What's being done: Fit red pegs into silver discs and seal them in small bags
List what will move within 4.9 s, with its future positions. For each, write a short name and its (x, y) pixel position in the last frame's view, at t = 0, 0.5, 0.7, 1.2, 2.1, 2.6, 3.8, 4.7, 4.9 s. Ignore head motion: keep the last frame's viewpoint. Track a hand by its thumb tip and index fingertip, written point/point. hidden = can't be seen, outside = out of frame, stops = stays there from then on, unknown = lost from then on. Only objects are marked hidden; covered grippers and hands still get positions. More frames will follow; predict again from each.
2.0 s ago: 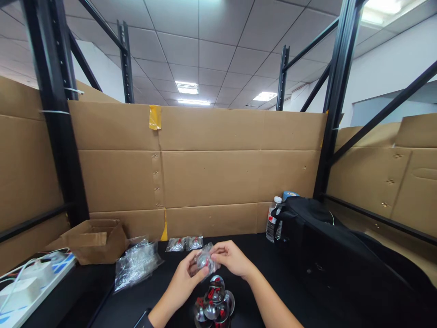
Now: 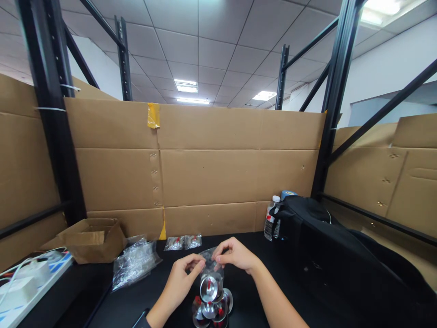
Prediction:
small clear plastic bag: (212, 267) (206, 255) (206, 247) (158, 232) hidden hidden hidden hidden hidden
small clear plastic bag: (174, 243) (174, 243) (174, 243) (174, 243) (179, 245) (208, 271) (210, 269) (134, 257) (137, 252)
left hand: (205, 263)/(206, 264) (197, 255)/(197, 254) (199, 266)/(197, 249) (155, 246)/(162, 242) (175, 249)/(179, 242) (212, 277)/(207, 263) (207, 263)/(206, 258) (137, 259)/(140, 257) (144, 254)/(147, 251)
right hand: (216, 262)/(216, 262) (210, 258)/(210, 245) (211, 255)/(214, 242) (210, 254)/(211, 243) (213, 261)/(211, 250) (209, 269)/(205, 259) (213, 267)/(215, 263) (196, 252)/(189, 243) (200, 246)/(193, 242)

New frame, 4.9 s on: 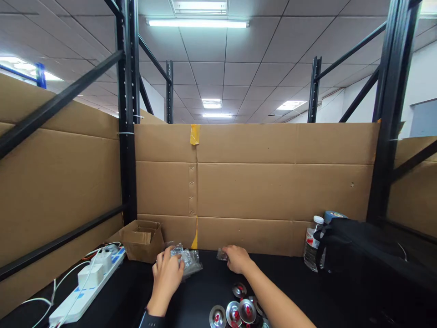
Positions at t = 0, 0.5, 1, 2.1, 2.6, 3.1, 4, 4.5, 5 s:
small clear plastic bag: (223, 254) (237, 281) (248, 296) (177, 258) hidden hidden hidden hidden hidden
silver disc: hidden hidden hidden hidden hidden hidden (239, 287) (267, 271) (275, 281)
left hand: (180, 261)/(182, 258) (233, 279)/(233, 265) (240, 312)/(241, 279) (175, 258)/(170, 247) (221, 276)/(226, 273) (222, 276)/(226, 278) (237, 292)/(240, 291) (207, 285)/(214, 288) (217, 294)/(222, 295)
right hand: (231, 263)/(224, 257) (236, 292)/(235, 278) (249, 289)/(248, 286) (244, 319)/(236, 294) (237, 290)/(231, 289) (236, 279)/(230, 288) (237, 297)/(233, 278) (267, 281)/(262, 262) (276, 288)/(268, 276)

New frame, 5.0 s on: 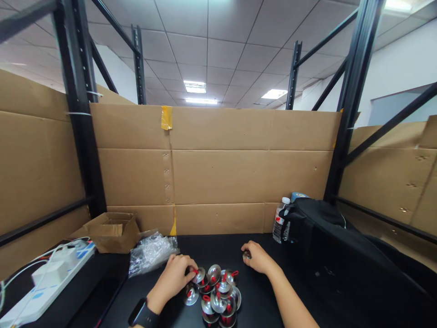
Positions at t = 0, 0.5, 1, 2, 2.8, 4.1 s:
silver disc: (199, 274) (200, 264) (215, 261) (210, 262) (240, 263) hidden
left hand: (193, 273)/(197, 273) (199, 261)/(200, 265) (209, 259)/(211, 256) (202, 264)/(204, 266) (214, 281)/(216, 276) (209, 280)/(216, 279)
right hand: (247, 261)/(241, 252) (223, 264)/(219, 252) (210, 266)/(212, 264) (209, 265)/(213, 250) (242, 260)/(242, 253) (239, 262)/(234, 257)

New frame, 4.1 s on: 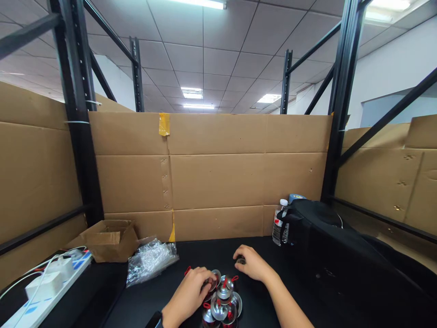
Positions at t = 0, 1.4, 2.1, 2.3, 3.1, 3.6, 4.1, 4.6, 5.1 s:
silver disc: (207, 283) (213, 271) (242, 265) (241, 266) (242, 267) hidden hidden hidden hidden
silver disc: hidden hidden (198, 284) (197, 284) (201, 284) (215, 270) (219, 260) (242, 266) (242, 266)
small red peg: hidden hidden hidden hidden hidden (206, 266) (198, 259) (193, 273) (191, 276)
left hand: (209, 286)/(216, 285) (209, 271)/(209, 262) (194, 276)/(199, 274) (201, 287)/(205, 287) (200, 284)/(206, 284) (205, 261)/(204, 253) (199, 261)/(200, 257) (185, 278)/(190, 275) (182, 279)/(191, 274)
right hand: (239, 267)/(234, 261) (209, 287)/(206, 263) (246, 272)/(242, 258) (244, 274)/(239, 261) (245, 278)/(238, 265) (209, 288)/(203, 265) (221, 274)/(215, 257) (244, 275)/(238, 261) (246, 277)/(239, 267)

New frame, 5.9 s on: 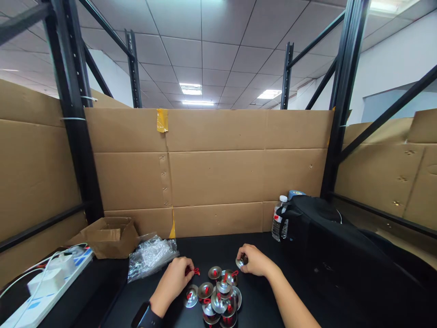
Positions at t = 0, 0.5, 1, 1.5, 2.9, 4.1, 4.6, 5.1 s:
silver disc: (206, 291) (206, 291) (205, 290) (205, 281) (241, 261) hidden hidden hidden
silver disc: hidden hidden hidden hidden (210, 304) (207, 293) (206, 291) (214, 268)
left hand: (190, 272)/(193, 273) (199, 283)/(209, 277) (206, 291)/(210, 293) (206, 278)/(206, 284) (196, 270)/(199, 269) (209, 285)/(208, 288) (210, 284)/(207, 287) (205, 261)/(206, 253)
right hand: (244, 271)/(239, 262) (244, 271)/(239, 262) (243, 269)/(239, 262) (237, 257)/(231, 251) (243, 269)/(239, 258) (216, 290)/(212, 275) (207, 311)/(208, 284) (208, 280)/(212, 262)

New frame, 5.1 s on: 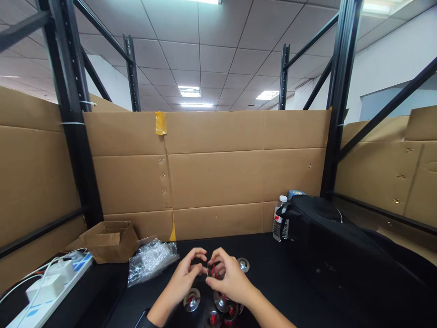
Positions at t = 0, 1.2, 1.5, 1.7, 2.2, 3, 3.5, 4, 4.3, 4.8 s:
silver disc: (214, 271) (241, 263) (242, 262) (242, 264) (240, 265) hidden hidden hidden hidden hidden
silver disc: hidden (227, 285) (227, 285) (227, 285) (227, 285) (225, 292) (219, 276) (217, 267) (230, 254) (241, 261)
left hand: (205, 264)/(206, 255) (202, 288)/(205, 284) (214, 307)/(221, 298) (211, 299)/(222, 298) (219, 298)/(224, 297) (228, 299)/(233, 302) (214, 272)/(214, 265) (213, 271)/(208, 261) (191, 268)/(194, 256) (194, 290)/(195, 288)
right hand: (208, 283)/(212, 264) (243, 272)/(240, 260) (243, 270)/(239, 262) (247, 272)/(243, 266) (241, 265)/(241, 265) (237, 265)/(235, 266) (214, 300)/(212, 275) (210, 281)/(211, 262) (227, 265)/(226, 255) (241, 274)/(237, 263)

